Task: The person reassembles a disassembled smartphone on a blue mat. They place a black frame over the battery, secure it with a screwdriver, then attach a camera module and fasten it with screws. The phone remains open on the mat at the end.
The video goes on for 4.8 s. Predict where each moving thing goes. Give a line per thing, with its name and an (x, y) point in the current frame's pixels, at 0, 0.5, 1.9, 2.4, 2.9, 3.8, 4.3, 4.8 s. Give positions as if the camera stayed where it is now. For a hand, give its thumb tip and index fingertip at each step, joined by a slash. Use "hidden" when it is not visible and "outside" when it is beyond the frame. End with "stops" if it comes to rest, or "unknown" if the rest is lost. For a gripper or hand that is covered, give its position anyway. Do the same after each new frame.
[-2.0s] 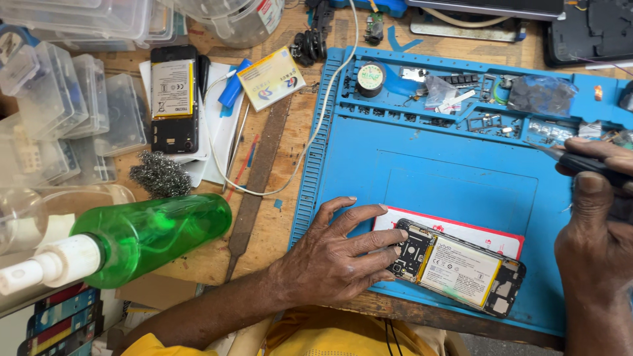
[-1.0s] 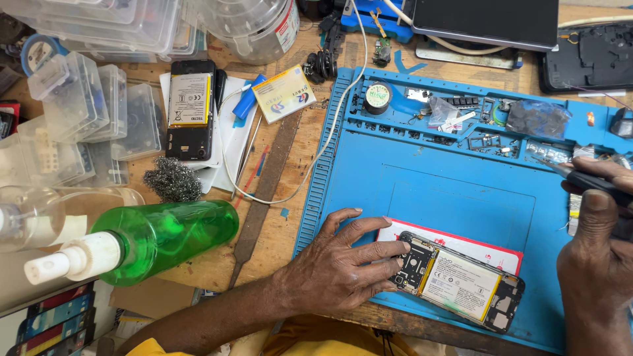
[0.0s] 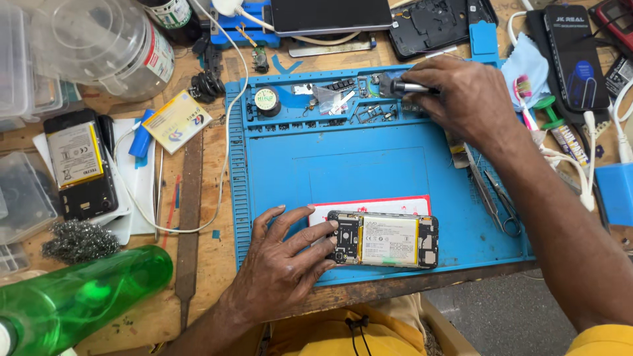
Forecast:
black and silver screwdriver: (413, 88) (406, 64) (415, 114) hidden hidden hidden hidden hidden
green spray bottle: (74, 300) (74, 300) (74, 300) (74, 300) (80, 266) (101, 234) stops
small clear latched plastic box: outside outside outside outside outside outside outside (62, 126)
small plastic bag of dark parts: (395, 83) hidden (380, 61) stops
left hand: (330, 267)/(330, 246) (326, 266)/(330, 246) outside outside outside outside (17, 130)/outside (88, 128)/(7, 73)
right hand: (410, 102)/(407, 77) (407, 52)/(399, 48) (424, 138)/(426, 125) unknown

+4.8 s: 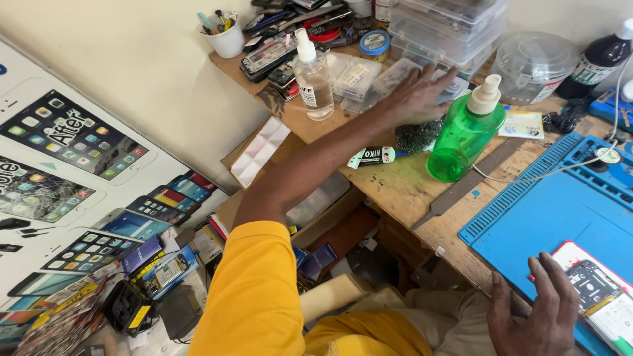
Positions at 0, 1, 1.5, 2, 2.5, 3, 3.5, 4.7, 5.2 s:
clear spray bottle: (314, 82) (394, 97) stops
clear hinged box of screws: (336, 68) (336, 68) (332, 69) (331, 72) (349, 147) outside (625, 238) outside outside
left hand: (458, 99)/(463, 54) (400, 129)/(382, 87) (341, 94)/(314, 54) (337, 94)/(313, 52) (343, 165)/(338, 128) (629, 241)/outside (572, 245)/outside (577, 198)/(601, 189) (580, 182)/(607, 176)
right hand: (499, 275)/(535, 266) (508, 276)/(539, 270) (508, 278)/(541, 269) (506, 278)/(537, 268) outside outside outside outside outside

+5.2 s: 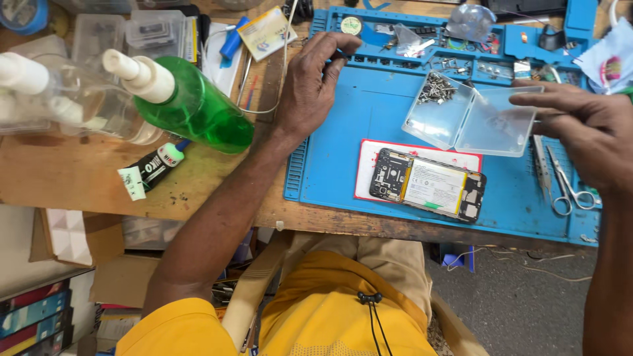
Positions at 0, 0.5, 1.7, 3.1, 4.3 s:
black and silver screwdriver: (480, 100) (480, 100) (480, 100) (480, 100) (521, 49)
clear hinged box of screws: (440, 111) (437, 107) (388, 103) stops
left hand: (345, 65)/(357, 49) (362, 77)/(357, 77) (375, 69)/(391, 57) (376, 67)/(391, 60) (380, 62)/(392, 60)
right hand: (542, 113)/(518, 100) (515, 103)/(509, 77) (422, 108)/(394, 108) (404, 110)/(370, 110) (492, 83)/(506, 70)

